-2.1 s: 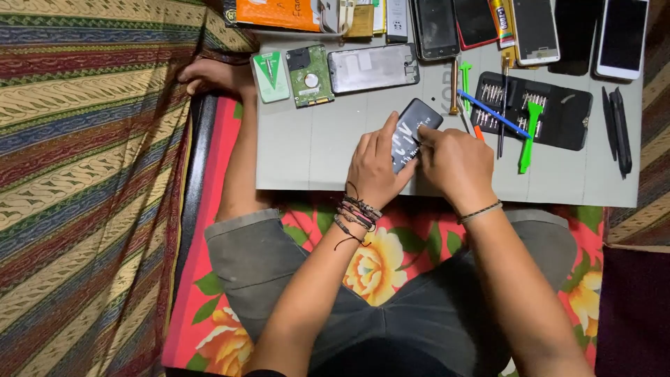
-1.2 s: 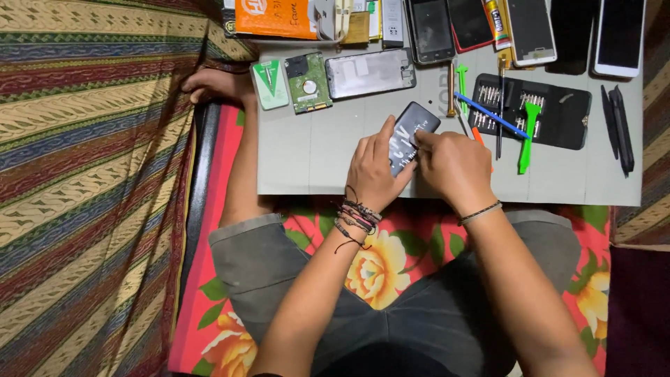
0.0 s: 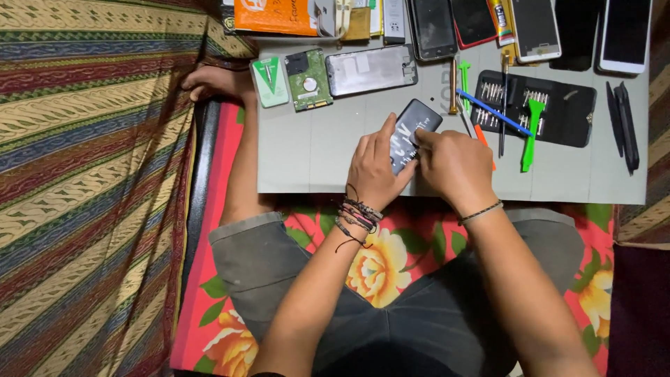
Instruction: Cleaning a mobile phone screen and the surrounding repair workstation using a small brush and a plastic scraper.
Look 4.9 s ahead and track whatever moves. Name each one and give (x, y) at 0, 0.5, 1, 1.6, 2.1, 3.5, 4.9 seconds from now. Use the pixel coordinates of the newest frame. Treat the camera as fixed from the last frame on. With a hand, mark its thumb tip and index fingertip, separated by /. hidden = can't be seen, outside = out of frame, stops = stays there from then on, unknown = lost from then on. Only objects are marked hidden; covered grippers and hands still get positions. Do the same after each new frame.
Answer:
flat white scraper: (416, 145) (416, 145) (415, 146) (414, 147) (415, 147) (415, 145) (423, 133)
right hand: (429, 152)/(421, 143) (429, 151)/(420, 143) (430, 151)/(421, 141) (428, 150)/(419, 143) (428, 151)/(419, 141) (430, 149)/(421, 141) (434, 142)/(428, 125)

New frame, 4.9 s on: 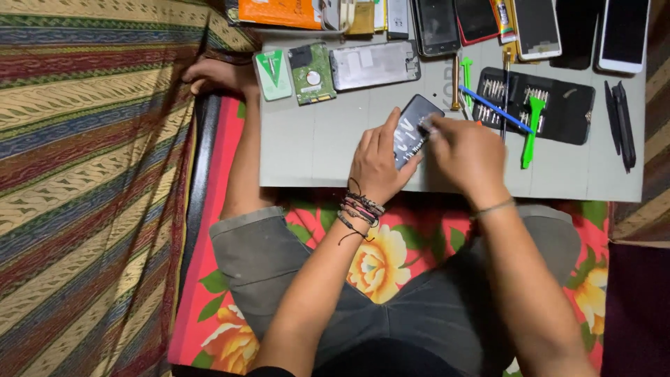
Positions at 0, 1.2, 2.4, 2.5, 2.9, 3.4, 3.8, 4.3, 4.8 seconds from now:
black phone with white lettering: (416, 129) (399, 126) stops
flat white scraper: (430, 129) (443, 151) (445, 138) stops
blue plastic spudger: (495, 109) (495, 109) (481, 108) (476, 110) (491, 115) (602, 118) (590, 136) (537, 128) (490, 107)
left hand: (418, 156)/(397, 108) (407, 160)/(377, 121) (405, 157)/(393, 118) (410, 159)/(394, 124) (408, 162)/(395, 136) (474, 127)/(488, 102) (496, 137)/(499, 129) (444, 132)/(446, 122) (419, 149)/(420, 142)
right hand: (439, 139)/(434, 123) (440, 156)/(444, 131) (478, 133)/(484, 118) (480, 124)/(484, 113) (489, 119)/(495, 114) (603, 118)/(609, 120) (592, 135)/(604, 141) (533, 140)/(539, 126) (479, 127)/(486, 111)

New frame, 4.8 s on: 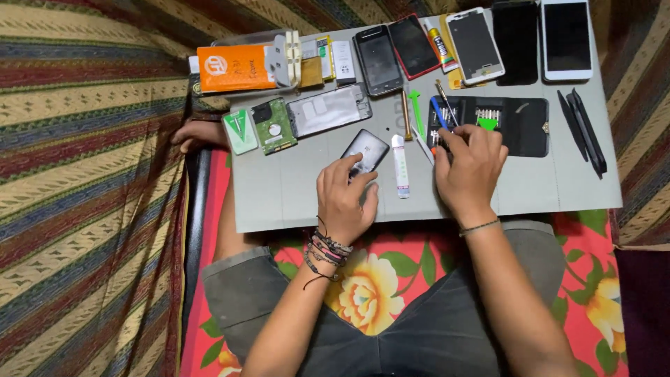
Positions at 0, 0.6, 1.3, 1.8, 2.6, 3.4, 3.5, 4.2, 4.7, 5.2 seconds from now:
flat white scraper: (401, 167) (401, 167) (405, 158) (406, 164) (412, 159) (418, 156) (415, 156) (417, 157) (420, 159) (413, 150)
left hand: (375, 181)/(375, 174) (328, 214)/(329, 206) (317, 200)/(315, 193) (369, 201)/(364, 188) (389, 123)/(386, 118) (355, 130)/(363, 140) (340, 144)/(347, 150) (391, 144)/(385, 142) (398, 144)/(395, 130) (392, 181)/(394, 170)
right hand: (438, 148)/(440, 133) (403, 183)/(405, 171) (410, 175)/(412, 162) (410, 179)/(415, 172) (419, 179)/(421, 164) (424, 174)/(424, 167) (421, 176)/(422, 168) (419, 171)/(424, 160) (416, 169)/(426, 157) (458, 156)/(460, 145)

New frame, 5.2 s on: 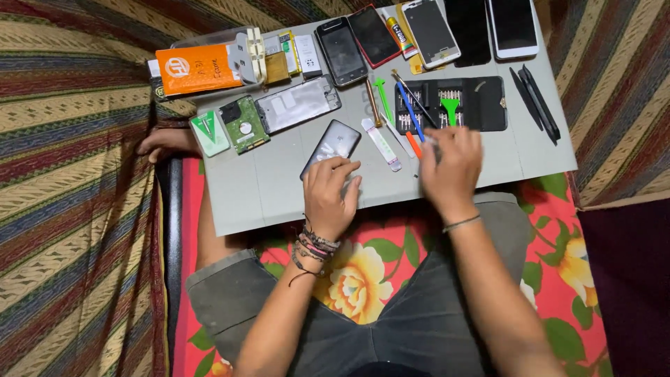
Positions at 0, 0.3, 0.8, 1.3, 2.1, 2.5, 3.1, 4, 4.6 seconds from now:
small dark-handled brush: (421, 110) (420, 110) (350, 185) (296, 165) (305, 160) (308, 153) (308, 156) (303, 163) (293, 160)
left hand: (360, 175)/(361, 164) (314, 176)/(317, 170) (354, 173)/(359, 158) (308, 154)/(320, 147) (317, 154)/(333, 147) (322, 150)/(336, 142) (319, 148)/(334, 140) (315, 156)/(329, 150) (307, 151)/(322, 148)
right hand: (423, 146)/(423, 135) (430, 127)/(438, 123) (379, 204)/(374, 206) (380, 166)/(375, 165) (380, 171)/(375, 171) stops

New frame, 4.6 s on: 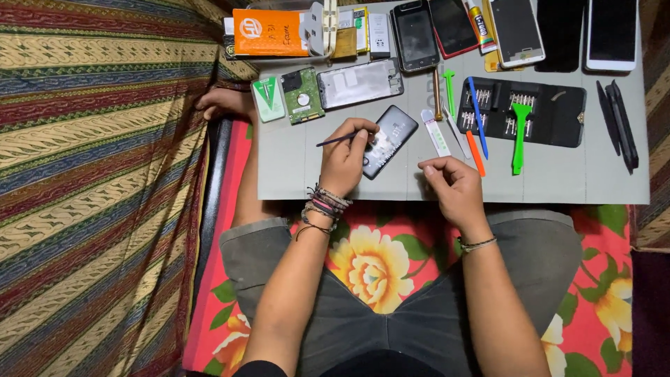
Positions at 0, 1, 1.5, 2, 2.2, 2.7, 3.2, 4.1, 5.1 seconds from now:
small dark-handled brush: (347, 137) (365, 137) (355, 142) (350, 150) (354, 151) (361, 157) (371, 162) (417, 189) (420, 176)
left hand: (362, 130)/(378, 130) (382, 139)/(394, 141) (375, 138)/(386, 139) (372, 149)/(385, 150) (372, 148)/(385, 149) (378, 152)/(391, 154) (373, 163)/(390, 159) (375, 176)/(375, 168) (370, 175)/(371, 173)
right hand: (427, 169)/(421, 167) (427, 169)/(421, 166) (427, 170)/(421, 167) (427, 170)/(423, 167) (427, 170)/(422, 167) (427, 174)/(421, 171) (425, 173)/(419, 169) (401, 174)/(393, 174) (401, 162)/(394, 165)

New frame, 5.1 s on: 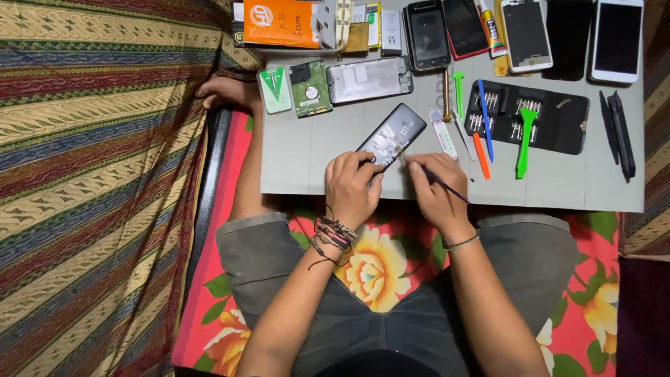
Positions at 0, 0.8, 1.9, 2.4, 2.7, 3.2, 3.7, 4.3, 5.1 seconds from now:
black phone with white lettering: (390, 139) (390, 139) (401, 128) (388, 129) (387, 129) (358, 140) (342, 150) (339, 160) (349, 169)
small dark-handled brush: (432, 176) (440, 141) (462, 183) (455, 186) (435, 179) (410, 191) (402, 190) (395, 213) (413, 191)
left hand: (379, 173)/(380, 170) (379, 171)/(380, 167) (387, 163)/(382, 126) (390, 166)/(372, 110) (377, 147)/(378, 114) (349, 160)/(341, 132) (339, 173)/(324, 148) (335, 185)/(318, 162) (334, 187)/(325, 163)
right hand: (414, 161)/(406, 163) (421, 131)/(413, 130) (452, 171)/(440, 154) (445, 174)/(434, 159) (421, 167)/(415, 157) (390, 174)/(383, 167) (386, 178)/(378, 170) (380, 204)/(374, 201) (402, 180)/(392, 176)

